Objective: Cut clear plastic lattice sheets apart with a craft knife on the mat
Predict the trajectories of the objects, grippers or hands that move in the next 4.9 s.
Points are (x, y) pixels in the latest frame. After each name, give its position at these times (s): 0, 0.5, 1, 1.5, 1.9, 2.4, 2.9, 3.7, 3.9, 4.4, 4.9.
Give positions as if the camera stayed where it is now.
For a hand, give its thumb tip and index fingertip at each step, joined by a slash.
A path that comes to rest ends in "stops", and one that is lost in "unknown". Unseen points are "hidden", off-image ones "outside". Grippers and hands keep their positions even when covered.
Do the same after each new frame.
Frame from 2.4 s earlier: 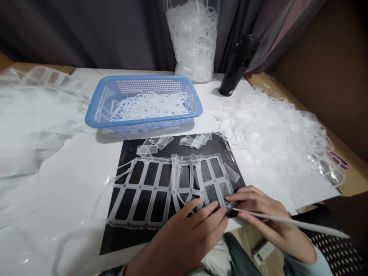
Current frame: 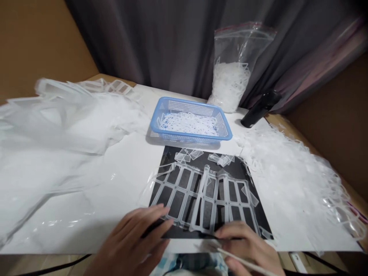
craft knife with long white handle: (244, 262) (295, 242) (267, 209) (267, 227) (304, 228) (213, 234) (210, 234) (263, 211) (241, 224) (206, 246) (257, 213)
clear plastic lattice sheet: (204, 199) (200, 199) (199, 200) (199, 200) (199, 200) (199, 200) (199, 200) (197, 199) (197, 198) (197, 199) (206, 201)
left hand: (163, 236)/(172, 224) (155, 236)/(168, 225) (160, 242)/(173, 237) (161, 241)/(174, 235) (162, 247)/(172, 237) (157, 241)/(168, 228) (158, 242)/(167, 229) (155, 239)/(166, 230) (155, 241)/(167, 230) (158, 244)/(165, 233) (160, 246)/(168, 236)
right hand: (224, 258)/(217, 252) (257, 221)/(253, 220) (239, 196)/(232, 187) (243, 199)/(233, 192) (271, 194)/(266, 180) (182, 231)/(174, 227) (178, 234)/(169, 227) (241, 192)/(242, 181) (212, 206)/(206, 201) (175, 236)/(165, 229) (235, 189)/(232, 180)

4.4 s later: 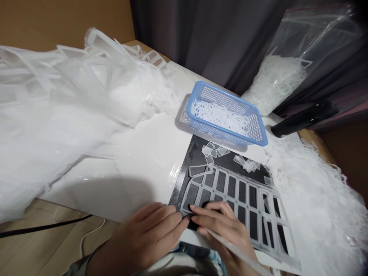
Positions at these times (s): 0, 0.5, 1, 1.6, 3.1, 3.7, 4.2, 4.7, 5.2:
craft knife with long white handle: (236, 251) (306, 238) (267, 237) (231, 211) (249, 227) (249, 225) (238, 228) (296, 223) (299, 222)
clear plastic lattice sheet: (231, 200) (235, 204) (233, 202) (234, 203) (234, 199) (234, 198) (233, 199) (237, 202) (238, 204)
left hand: (182, 231)/(187, 222) (183, 234)/(188, 225) (184, 225)/(195, 204) (186, 230)/(191, 189) (192, 220)/(204, 199) (191, 222)/(204, 199) stops
right hand: (199, 228)/(190, 220) (275, 202)/(271, 192) (223, 203)/(215, 195) (203, 188)/(198, 184) (214, 200)/(212, 197) (215, 199)/(210, 198) (218, 203)/(208, 192) (264, 185)/(264, 182) (270, 193)/(267, 193)

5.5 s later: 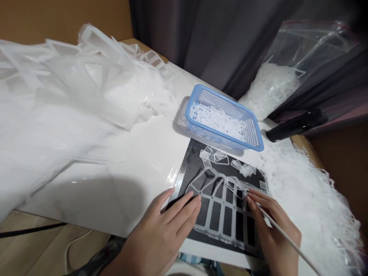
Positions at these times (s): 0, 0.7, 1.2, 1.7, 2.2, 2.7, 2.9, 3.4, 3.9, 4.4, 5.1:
craft knife with long white handle: (286, 238) (240, 231) (288, 235) (257, 265) (243, 264) (228, 275) (241, 268) (298, 245) (221, 248) (228, 252) (294, 248)
clear plastic lattice sheet: (230, 207) (231, 206) (230, 207) (229, 207) (229, 208) (229, 209) (230, 209) (230, 208) (230, 209) (230, 210) (241, 213)
left hand: (184, 232)/(201, 205) (186, 234)/(201, 206) (187, 227)/(201, 206) (185, 261)/(193, 243) (182, 259)/(192, 242) (185, 257)/(192, 241) (184, 256)/(194, 239) (189, 258)/(194, 240) (186, 255)/(195, 238) (185, 256)/(194, 238) (191, 259)/(195, 238)
right hand: (251, 203)/(249, 199) (219, 191)/(228, 203) (266, 193)/(276, 200) (227, 243)/(212, 228) (211, 244)/(206, 243) (207, 245)/(197, 241) (220, 231)/(213, 223) (255, 208)/(257, 206) (201, 220)/(207, 229) (206, 225)/(216, 236) (263, 205)/(277, 216)

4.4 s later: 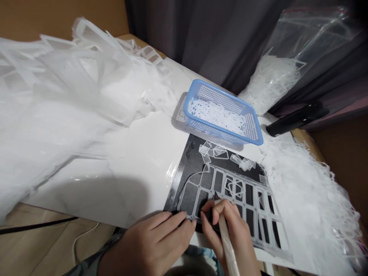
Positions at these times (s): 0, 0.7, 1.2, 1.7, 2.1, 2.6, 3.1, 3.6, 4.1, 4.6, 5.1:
craft knife with long white handle: (227, 242) (290, 236) (263, 240) (258, 254) (250, 253) (239, 262) (330, 242) (282, 237) (260, 226) (243, 241) (270, 236)
clear plastic lattice sheet: (228, 202) (238, 204) (230, 199) (234, 201) (235, 202) (234, 202) (240, 206) (235, 202) stops
left hand: (184, 245)/(193, 229) (190, 247)/(194, 229) (193, 243)/(201, 229) (199, 234)/(206, 225) (198, 237)/(204, 225) (198, 236)/(205, 225) (198, 236)/(206, 224) (217, 262)/(216, 224) (217, 243)/(212, 207) (216, 241)/(211, 214) (217, 242)/(211, 214)
right hand: (205, 216)/(215, 227) (261, 197)/(274, 207) (237, 221)/(238, 207) (233, 236)/(225, 227) (222, 233)/(217, 237) (221, 236)/(213, 224) (294, 203)/(300, 197) (235, 207)/(233, 204) (225, 206)/(221, 204) (221, 208)/(214, 201) (243, 202)/(236, 192)

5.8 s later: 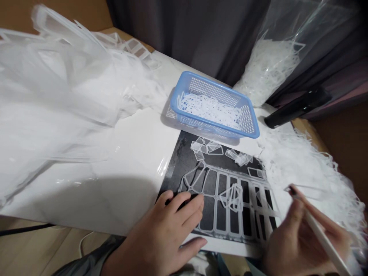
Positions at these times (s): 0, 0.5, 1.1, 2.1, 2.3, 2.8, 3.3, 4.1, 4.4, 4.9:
craft knife with long white handle: (322, 236) (279, 236) (262, 242) (303, 244) (312, 244) (274, 266) (241, 275) (265, 265) (256, 266) (256, 270)
left hand: (210, 238)/(203, 211) (217, 257)/(219, 211) (226, 254)/(215, 218) (226, 252)/(216, 218) (219, 249)/(219, 224) (212, 248)/(213, 243) (211, 247)/(203, 251) (215, 238)/(212, 238) (210, 226)/(210, 232) (205, 222)/(206, 234)
right hand: (292, 198)/(305, 195) (232, 208)/(228, 203) (230, 211)/(222, 206) unknown

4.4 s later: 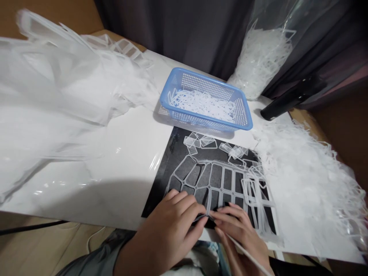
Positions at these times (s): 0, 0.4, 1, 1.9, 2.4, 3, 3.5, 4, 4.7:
craft knife with long white handle: (246, 253) (245, 256) (240, 257) (310, 240) (288, 242) (254, 252) (233, 260) (238, 258) (255, 257)
clear plastic lattice sheet: (221, 192) (221, 192) (219, 190) (229, 198) (219, 191) stops
left hand: (202, 217)/(203, 222) (197, 214)/(198, 225) (197, 210)/(198, 219) (191, 213)/(194, 225) (200, 213)/(191, 226) (201, 221)/(206, 220) (202, 222)/(205, 224) (203, 229)/(209, 219) (202, 227)/(209, 218)
right hand: (220, 226)/(212, 224) (221, 225)/(212, 221) (215, 223)/(207, 222) (273, 198)/(276, 192) (249, 209)/(249, 204) (225, 227)/(223, 230) (219, 240)/(211, 227) (224, 235)/(213, 221) (224, 224)/(218, 215)

